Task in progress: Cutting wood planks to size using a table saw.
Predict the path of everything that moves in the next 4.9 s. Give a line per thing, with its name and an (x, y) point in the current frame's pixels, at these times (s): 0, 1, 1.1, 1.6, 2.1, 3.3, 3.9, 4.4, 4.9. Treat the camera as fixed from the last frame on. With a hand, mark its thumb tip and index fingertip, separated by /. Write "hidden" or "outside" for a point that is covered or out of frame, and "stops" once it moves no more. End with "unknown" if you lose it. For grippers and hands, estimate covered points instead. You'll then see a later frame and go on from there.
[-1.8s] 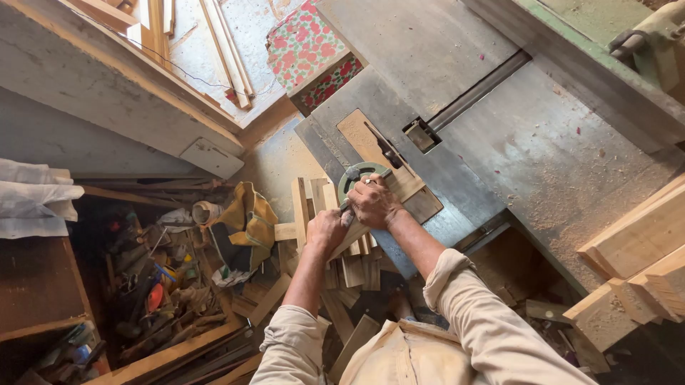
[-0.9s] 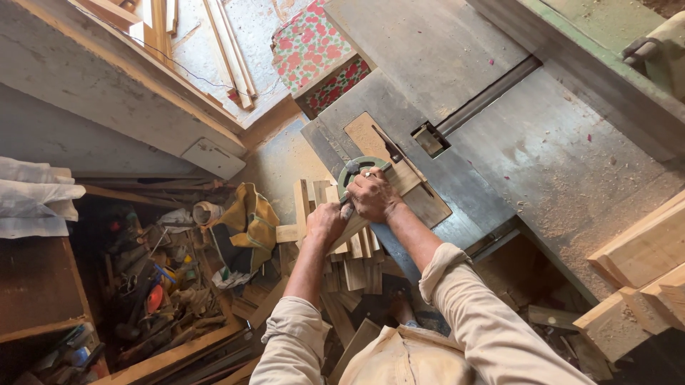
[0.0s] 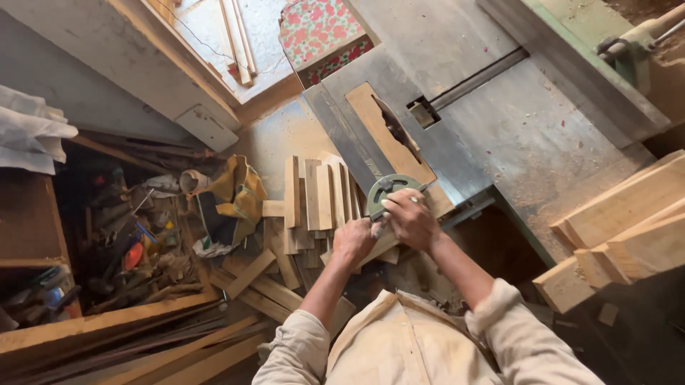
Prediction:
short wooden plank: (398, 229) (558, 133) (575, 123) (458, 107) (571, 260) hidden (322, 215) stops
pale wooden plank: hidden hidden hidden hidden hidden hidden outside (482, 252) (429, 244)
left hand: (382, 222)/(370, 231) (414, 311)/(407, 308) (405, 319)/(399, 315) (363, 340)/(359, 342) (361, 346)/(354, 350) (342, 338)/(337, 340) outside (434, 284)/(446, 283) (388, 285)/(382, 247)

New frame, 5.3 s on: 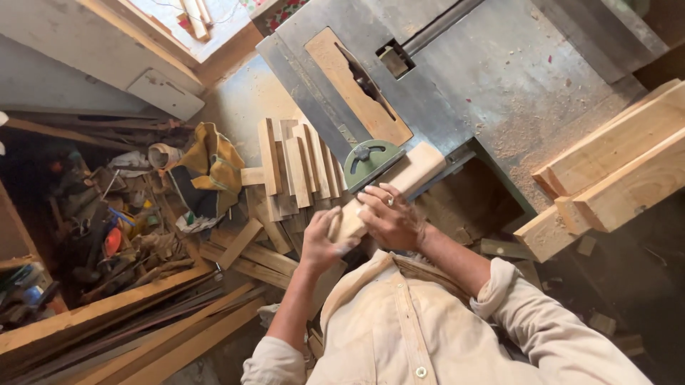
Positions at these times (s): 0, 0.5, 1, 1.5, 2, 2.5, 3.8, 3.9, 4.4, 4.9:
pale wooden plank: (387, 192) (372, 205) (381, 229) (412, 213) (405, 227) (373, 241) (360, 243) (362, 242) (378, 225) (389, 220)
left hand: (354, 238)/(338, 208) (305, 217)/(341, 223) (362, 265)/(358, 241) (397, 286)/(372, 245) (366, 274)/(349, 249) (338, 268)/(354, 279) (329, 283)/(343, 272) (331, 278)/(347, 272) (308, 272)/(338, 252) (352, 300)/(346, 254)
right hand: (363, 225)/(357, 210) (364, 234)/(353, 216) (384, 253)/(382, 219) (412, 237)/(389, 212) (423, 241)/(403, 217) (393, 245)/(390, 223) (357, 241)/(357, 214) (360, 233)/(362, 211) (398, 194)/(395, 202) (418, 193)/(406, 187)

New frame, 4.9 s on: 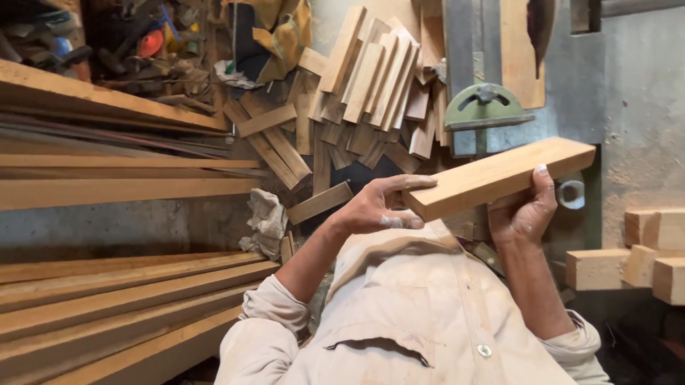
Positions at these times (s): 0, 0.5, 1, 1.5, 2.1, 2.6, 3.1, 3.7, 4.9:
green miter gauge: (486, 107) (486, 107) (486, 107) (502, 102) (486, 85) (485, 74) (489, 67) (494, 60) (509, 59)
pale wooden plank: (500, 178) (532, 137) (480, 171) (477, 145) (470, 119) (467, 106) stops
left hand: (420, 228)/(434, 183) (418, 216)/(439, 194) (443, 188)/(437, 151) (438, 136)/(420, 136) (449, 128)/(433, 122) (447, 126)/(433, 113) (448, 120)/(434, 108) (446, 120)/(431, 112) (449, 99)/(432, 98)
right hand: (544, 169)/(529, 156) (508, 162)/(517, 126) (438, 178)/(429, 155) (459, 140)/(465, 121) (468, 96)/(476, 85) (463, 92)/(471, 84) (464, 91)/(471, 84) (469, 84)/(477, 75) (474, 72)/(479, 75)

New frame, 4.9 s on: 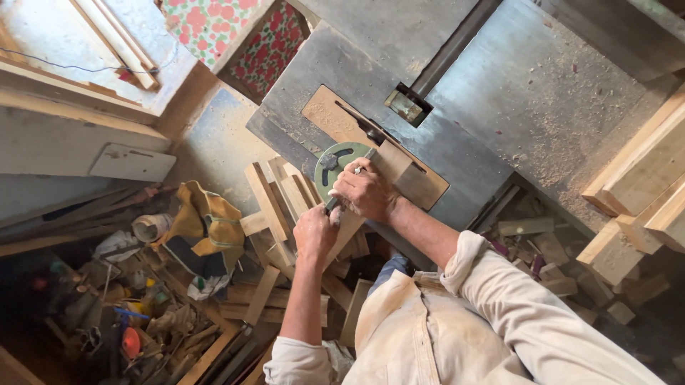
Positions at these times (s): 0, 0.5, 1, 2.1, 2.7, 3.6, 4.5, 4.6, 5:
green miter gauge: (342, 171) (353, 189) (403, 240) (403, 240) (403, 240) (387, 195) (366, 185) (364, 184) (356, 180)
pale wooden plank: (359, 203) (365, 211) (389, 249) (388, 248) (375, 244) (346, 226) (340, 217) (340, 216) (335, 213)
left hand: (339, 209)/(329, 216) (346, 217)/(340, 224) (438, 307)/(430, 289) (375, 292)/(369, 288) (360, 282)/(367, 284) (354, 242)/(347, 241) (348, 231)/(337, 236) (348, 231)/(336, 237) (343, 228)/(334, 234)
right hand: (332, 193)/(337, 191) (343, 209)/(347, 205) (425, 314)/(441, 271) (413, 302)/(387, 295) (402, 316)/(385, 297) (365, 233)/(371, 225) (357, 229)/(365, 221) stops

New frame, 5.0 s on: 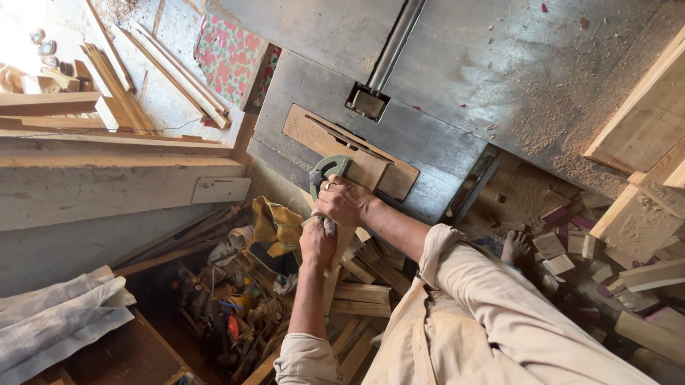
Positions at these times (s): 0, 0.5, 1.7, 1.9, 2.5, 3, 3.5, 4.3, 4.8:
pale wooden plank: (349, 209) (347, 208) (405, 329) (375, 301) (308, 219) stops
wooden plank with dark grain: (676, 174) hidden hidden hidden (665, 67) (642, 139) (401, 280) (366, 286) (371, 267)
left hand: (330, 219)/(328, 225) (331, 216)/(330, 221) (386, 347)/(395, 356) (360, 324)/(367, 330) (404, 275)/(399, 278) (405, 287)/(407, 279) (407, 293)/(396, 265) (360, 309)/(356, 260) (371, 278)/(383, 251)
right hand: (315, 215)/(325, 208) (315, 214)/(326, 205) (446, 300)/(444, 289) (464, 298)/(463, 285) (579, 123)/(649, 81) (661, 199)/(649, 133) (468, 290)/(445, 249) (430, 298)/(429, 268) (411, 304)/(388, 289)

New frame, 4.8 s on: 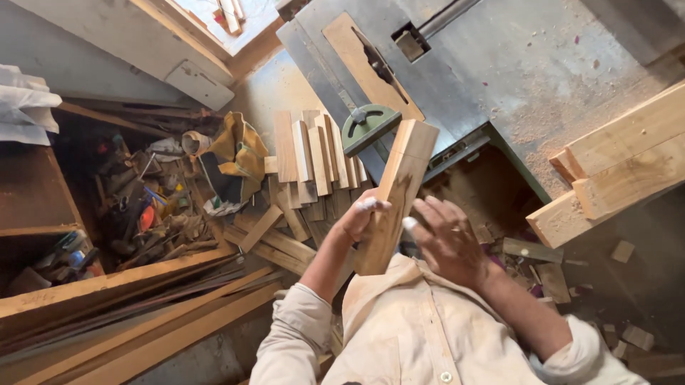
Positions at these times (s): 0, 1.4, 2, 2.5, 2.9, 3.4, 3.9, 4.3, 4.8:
green miter gauge: (369, 127) (384, 157) (384, 154) (384, 152) (383, 151) (382, 150) (376, 147) (372, 140) (369, 136)
wooden plank with dark grain: (394, 196) (369, 149) stops
left hand: (385, 206)/(401, 192) (358, 172)/(345, 172) (354, 166)/(341, 164) (354, 162)/(341, 161) (352, 163)/(340, 161) (354, 159)/(340, 161) (352, 158)/(342, 160) (349, 153)/(342, 157) (348, 151)/(342, 154)
right hand: (415, 241)/(411, 217) (349, 141)/(354, 135) (349, 140)/(352, 133) (351, 140)/(352, 131) (349, 138)/(351, 130) (350, 134)/(351, 128) (350, 130)/(353, 126) (347, 126)/(351, 125) (346, 125)/(351, 127)

